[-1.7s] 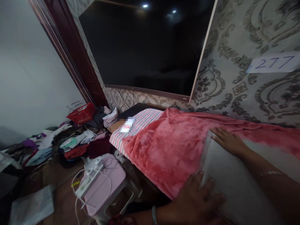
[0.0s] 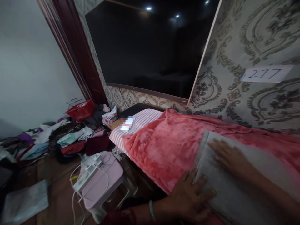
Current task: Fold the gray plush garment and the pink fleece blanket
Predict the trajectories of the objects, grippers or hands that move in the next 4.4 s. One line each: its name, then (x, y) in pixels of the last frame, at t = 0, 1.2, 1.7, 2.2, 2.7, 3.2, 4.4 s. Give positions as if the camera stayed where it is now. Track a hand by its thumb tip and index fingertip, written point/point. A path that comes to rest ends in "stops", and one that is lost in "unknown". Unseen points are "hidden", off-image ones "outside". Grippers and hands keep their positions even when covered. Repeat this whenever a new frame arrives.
folded gray plush garment: (241, 178) (241, 178) (241, 178) (241, 178) (292, 166) outside (239, 172)
left hand: (212, 215)/(214, 193) (205, 196)/(211, 185) (202, 169)/(195, 156) (210, 167)/(203, 154) (215, 166)/(214, 163) (263, 178)/(266, 179) (209, 156)/(199, 136)
right hand: (215, 158)/(208, 146) (231, 200)/(223, 178) (213, 204)/(212, 177) (203, 188)/(206, 161) outside unknown

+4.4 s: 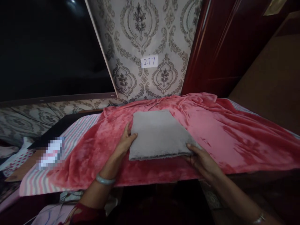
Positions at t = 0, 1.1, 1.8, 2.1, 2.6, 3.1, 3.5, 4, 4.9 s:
folded gray plush garment: (158, 134) (154, 140) stops
left hand: (140, 135)/(132, 124) (172, 174)/(179, 163) (165, 173)/(174, 157) (159, 174)/(167, 159) (163, 173)/(166, 158) (147, 172)/(151, 157) (150, 171)/(150, 158) (145, 170)/(149, 157) (185, 178)/(188, 160)
right hand: (184, 146)/(182, 142) (157, 122)/(154, 116) (153, 123)/(149, 118) (147, 140)/(139, 133) (145, 119)/(143, 114) (136, 142)/(129, 138) (133, 124)/(130, 119) (135, 119)/(132, 114) (159, 125)/(156, 118)

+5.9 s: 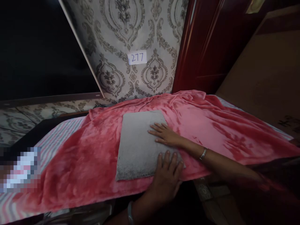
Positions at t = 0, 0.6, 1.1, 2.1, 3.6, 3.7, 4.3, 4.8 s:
left hand: (181, 181)/(183, 162) (180, 178)/(183, 164) (156, 178)/(158, 162) (157, 183)/(158, 169) (137, 182)/(139, 169) (135, 181)/(137, 168) (137, 179)/(137, 167) (136, 178)/(137, 167)
right hand: (154, 140)/(148, 131) (152, 121)/(150, 114) (142, 146)/(135, 139) (140, 122)/(138, 115) (123, 140)/(120, 137) (122, 154)/(119, 152) (125, 123)/(123, 125) (126, 117)/(124, 118)

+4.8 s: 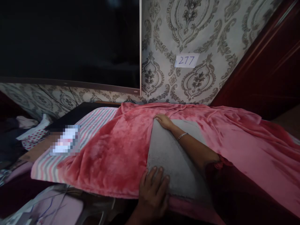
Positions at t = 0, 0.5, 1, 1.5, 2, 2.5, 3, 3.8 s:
left hand: (165, 191)/(168, 179) (164, 190)/(169, 178) (162, 187)/(168, 177) (162, 186)/(169, 175) (171, 182)/(178, 169) (192, 151)/(195, 142) (197, 130)/(197, 126) (177, 141)/(179, 134)
right hand: (156, 118)/(152, 118) (157, 149)/(150, 139) (163, 124)/(162, 117) (190, 124)/(189, 119) (187, 173)/(180, 155) (188, 180)/(181, 159) (190, 179)/(182, 159) (177, 178)/(168, 161)

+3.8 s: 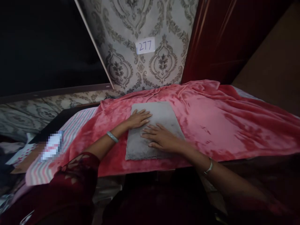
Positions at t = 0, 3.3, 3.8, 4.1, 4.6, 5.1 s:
folded gray plush garment: (154, 128) (154, 116) (185, 116) (233, 115) hidden hidden
right hand: (148, 147)/(141, 137) (169, 116)/(169, 105) unknown

